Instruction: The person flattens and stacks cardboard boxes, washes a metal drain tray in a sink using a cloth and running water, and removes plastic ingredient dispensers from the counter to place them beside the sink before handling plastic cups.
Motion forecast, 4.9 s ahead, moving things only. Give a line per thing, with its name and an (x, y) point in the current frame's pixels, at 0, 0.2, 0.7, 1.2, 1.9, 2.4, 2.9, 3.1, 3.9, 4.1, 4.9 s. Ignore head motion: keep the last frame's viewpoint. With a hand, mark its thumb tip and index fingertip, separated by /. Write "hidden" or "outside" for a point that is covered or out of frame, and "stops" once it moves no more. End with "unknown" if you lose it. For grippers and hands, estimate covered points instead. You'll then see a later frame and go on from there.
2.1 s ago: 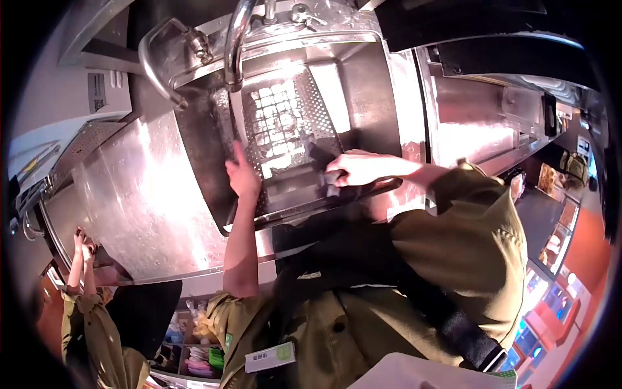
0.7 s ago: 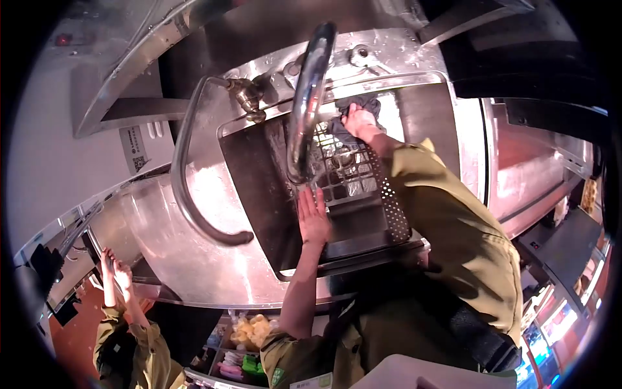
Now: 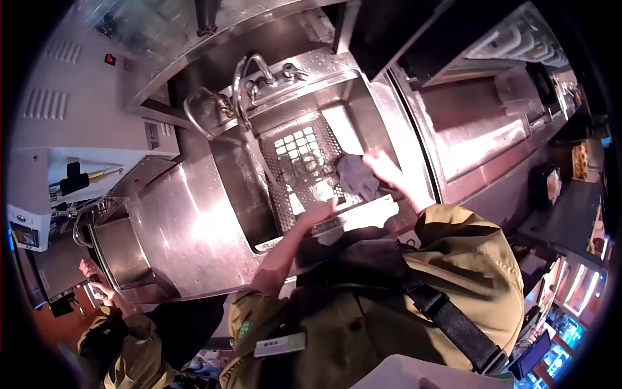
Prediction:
perforated metal drain tray: (309, 173) (314, 176) (312, 176) (282, 182) (260, 213) (292, 186) (332, 201) (319, 202) (285, 190) (278, 228) (271, 317)
dark gray cloth: (356, 176) (382, 150) (336, 165) (344, 146) (336, 165) (379, 106) (386, 116) (321, 161) (305, 157) (328, 198) hidden
left hand: (337, 203)/(332, 210) (343, 214)/(322, 196) (306, 178)/(298, 177) (259, 207)/(264, 208) (211, 276)/(215, 264) (246, 263)/(247, 261) (238, 234)/(239, 216) (331, 192)/(321, 168) (269, 229)/(262, 220) (259, 217)/(248, 206) (255, 325)/(238, 325)
right hand: (362, 160)/(363, 165) (394, 154)/(392, 154) (329, 143)/(336, 137) (340, 140)/(342, 137) (330, 163)/(333, 159) (352, 151)/(353, 145) (355, 132)/(346, 119) (296, 176)/(292, 165) (282, 201)/(284, 193) (284, 206)/(286, 198) (293, 227)/(287, 207)

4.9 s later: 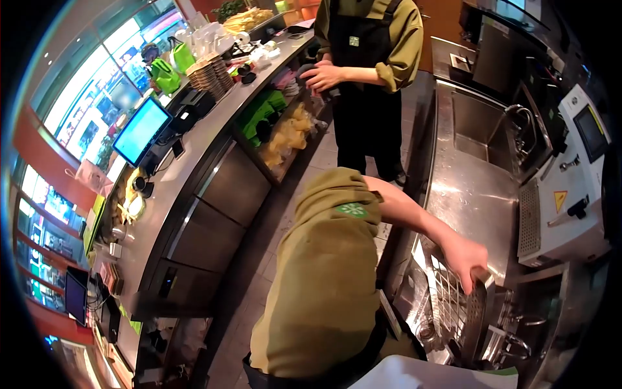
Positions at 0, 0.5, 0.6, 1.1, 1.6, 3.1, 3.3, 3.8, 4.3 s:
perforated metal drain tray: (459, 311) (452, 262) (453, 252) (457, 235) (474, 259) (458, 334) (468, 345) (470, 342) (465, 350)
dark gray cloth: hidden hidden hidden hidden (441, 327) (467, 338) (474, 311) (449, 347) (421, 378)
left hand: (464, 296)/(465, 273) (444, 228)/(441, 219) (445, 213)/(444, 206) (444, 183)/(442, 180) (464, 204)/(469, 190) (484, 309)/(479, 313) (497, 308)/(493, 322) (478, 333)/(486, 320) (484, 342)/(497, 330)
right hand: (477, 354)/(487, 358) (448, 278)/(446, 280) (445, 276)/(443, 278) (442, 276)/(442, 278) (448, 327)/(446, 328) (467, 335)/(469, 332) (471, 311)/(472, 308) (451, 351)/(452, 349) outside

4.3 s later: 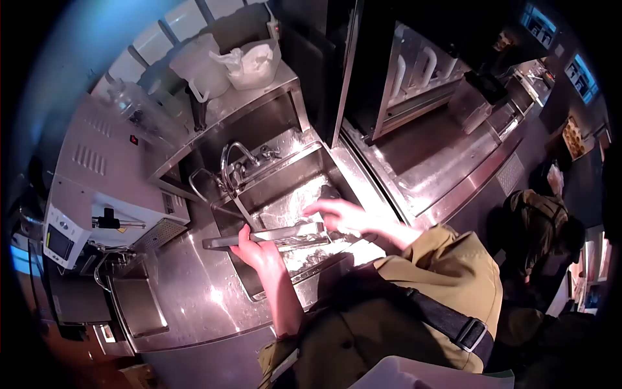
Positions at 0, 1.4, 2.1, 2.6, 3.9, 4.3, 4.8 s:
perforated metal drain tray: (272, 236) (295, 90) (314, 65) (319, 57) hidden hidden (323, 88)
white-lidded clear dispenser with brown residue: (394, 76) (394, 76) (394, 76) (394, 76) (392, 74) (457, 107) (479, 167)
clear lidless dispenser: (423, 66) (423, 66) (423, 66) (423, 66) (423, 66) (426, 76) (439, 77)
left hand: (250, 229)/(234, 225) (314, 113)/(322, 148) (338, 61)/(323, 55) (354, 59)/(329, 41) (379, 56)/(373, 67) (458, 132)/(457, 137) (476, 246)/(480, 249)
right hand: (318, 225)/(307, 213) (323, 209)/(323, 169) (339, 150)/(340, 155) (333, 146)/(335, 146) (460, 128)/(455, 125) (426, 60)/(425, 65) (442, 54)/(436, 64)

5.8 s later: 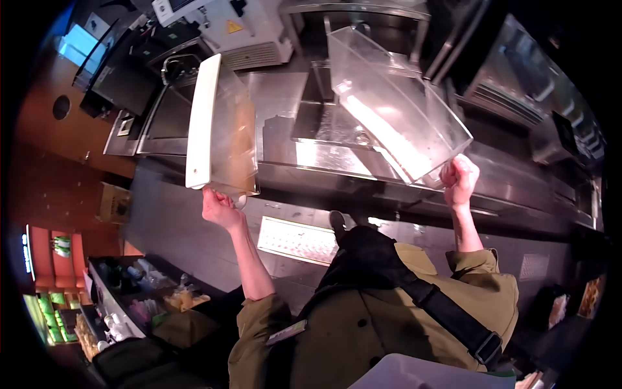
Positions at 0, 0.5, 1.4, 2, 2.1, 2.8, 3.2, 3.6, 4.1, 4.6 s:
white-lidded clear dispenser with brown residue: (224, 128) (185, 113) (186, 101) (190, 89) stops
clear lidless dispenser: (397, 109) (236, 100) (202, 106) (208, 107) stops
clear blender jug with black lid: (554, 139) (554, 139) (554, 139) (554, 139) (554, 139) (555, 145) (552, 153) (479, 35) outside outside
plastic tub holding a white bag: outside outside outside outside outside outside outside outside outside (444, 55)
left hand: (205, 189)/(218, 196) (166, 148)/(174, 155) (157, 136)/(163, 137) (435, 168)/(440, 164) (479, 179)/(478, 180) (547, 154)/(548, 149) (533, 176)/(532, 168) (462, 69)/(455, 60) outside outside
right hand: (459, 158)/(455, 176) (246, 118)/(250, 128) (174, 142)/(182, 139) (439, 230)/(440, 228) (460, 236)/(460, 232) (534, 237)/(531, 235) (550, 208)/(548, 206) (512, 150)/(508, 146) outside (469, 79)/(472, 75)

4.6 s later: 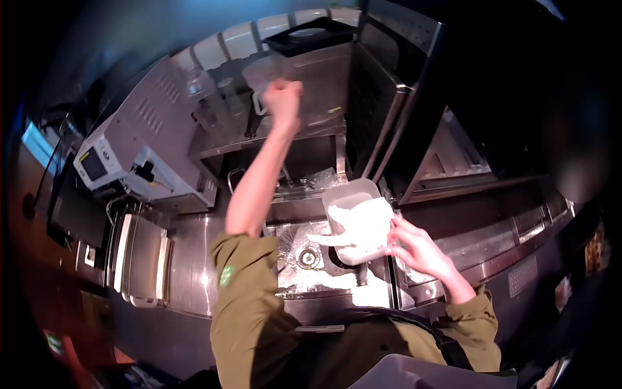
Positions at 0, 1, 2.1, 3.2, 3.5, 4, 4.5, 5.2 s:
clear dispenser with white lid: hidden hidden (443, 155) (485, 190) (479, 204) (440, 273) (286, 359) (160, 273)
clear lidless dispenser: (496, 143) (496, 143) (496, 143) (508, 153) (519, 159) (544, 243) (438, 291) (193, 268)
clear blender jug with black lid: (311, 73) (330, 68) stops
plastic tub holding a white bag: (358, 224) (99, 111) hidden hidden hidden hidden hidden hidden
left hand: (296, 87)/(293, 87) (250, 318)/(248, 316) (505, 160)/(497, 155) (535, 218)/(535, 229) (525, 251)/(523, 258) (464, 357)/(465, 358) outside (160, 319)/(171, 324)
right hand: (389, 252)/(394, 241) (104, 110)/(105, 94) (513, 169)/(515, 164) (524, 136)/(519, 141) (537, 154)/(532, 156) (567, 259)/(561, 270) (496, 328)/(490, 336) (209, 309)/(215, 312)

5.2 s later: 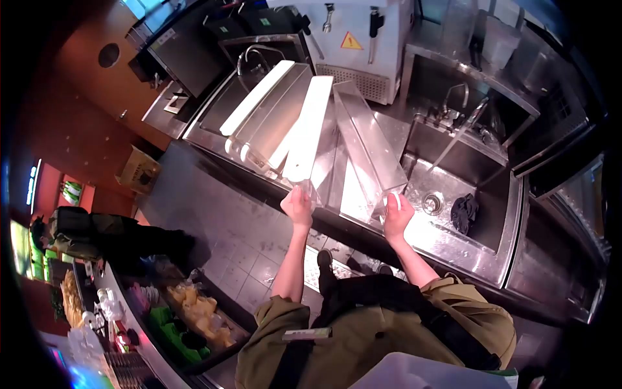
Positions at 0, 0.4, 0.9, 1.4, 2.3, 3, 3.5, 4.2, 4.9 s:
white-lidded clear dispenser with brown residue: (259, 105) (259, 105) (253, 105) (255, 109) (303, 113) stops
clear dispenser with white lid: (311, 134) (294, 119) (306, 126) (315, 138) (311, 140) hidden hidden hidden hidden
clear lidless dispenser: (369, 146) (328, 129) (329, 132) (329, 146) (332, 148) hidden hidden hidden hidden
left hand: (295, 185)/(304, 198) (266, 163)/(273, 177) (230, 102)/(254, 106) (257, 105)/(278, 111) (222, 131)/(234, 131) (510, 326)/(515, 318) (594, 264)/(592, 265) unknown
right hand: (391, 196)/(388, 204) (313, 182)/(309, 191) (340, 132)/(338, 135) (318, 125)/(314, 128) (367, 158)/(365, 161) (493, 358)/(492, 354) (556, 333)/(554, 330) unknown

